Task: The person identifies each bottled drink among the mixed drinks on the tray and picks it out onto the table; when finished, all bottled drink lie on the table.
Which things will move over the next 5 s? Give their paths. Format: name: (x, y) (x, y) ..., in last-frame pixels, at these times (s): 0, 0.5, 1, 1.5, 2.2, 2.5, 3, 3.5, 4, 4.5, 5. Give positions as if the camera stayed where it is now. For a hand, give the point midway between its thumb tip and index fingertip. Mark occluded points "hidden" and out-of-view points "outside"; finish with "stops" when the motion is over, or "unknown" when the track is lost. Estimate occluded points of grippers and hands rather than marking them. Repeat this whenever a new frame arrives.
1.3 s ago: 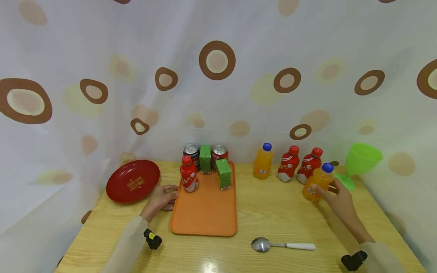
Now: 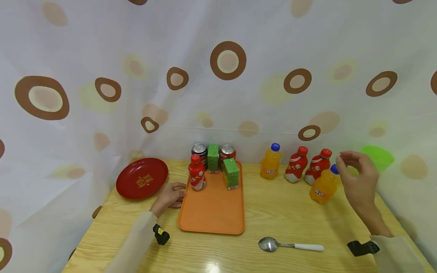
red and white drink bottle: (197, 174) (197, 174) (197, 174) (197, 174) (197, 174) (200, 179) (207, 183) (227, 177) (251, 175) (272, 176) (281, 180)
right hand: (337, 157) (284, 160) (235, 157) (215, 159) (201, 166) (205, 169) (212, 169) (232, 164) (257, 162) (275, 165) (283, 171)

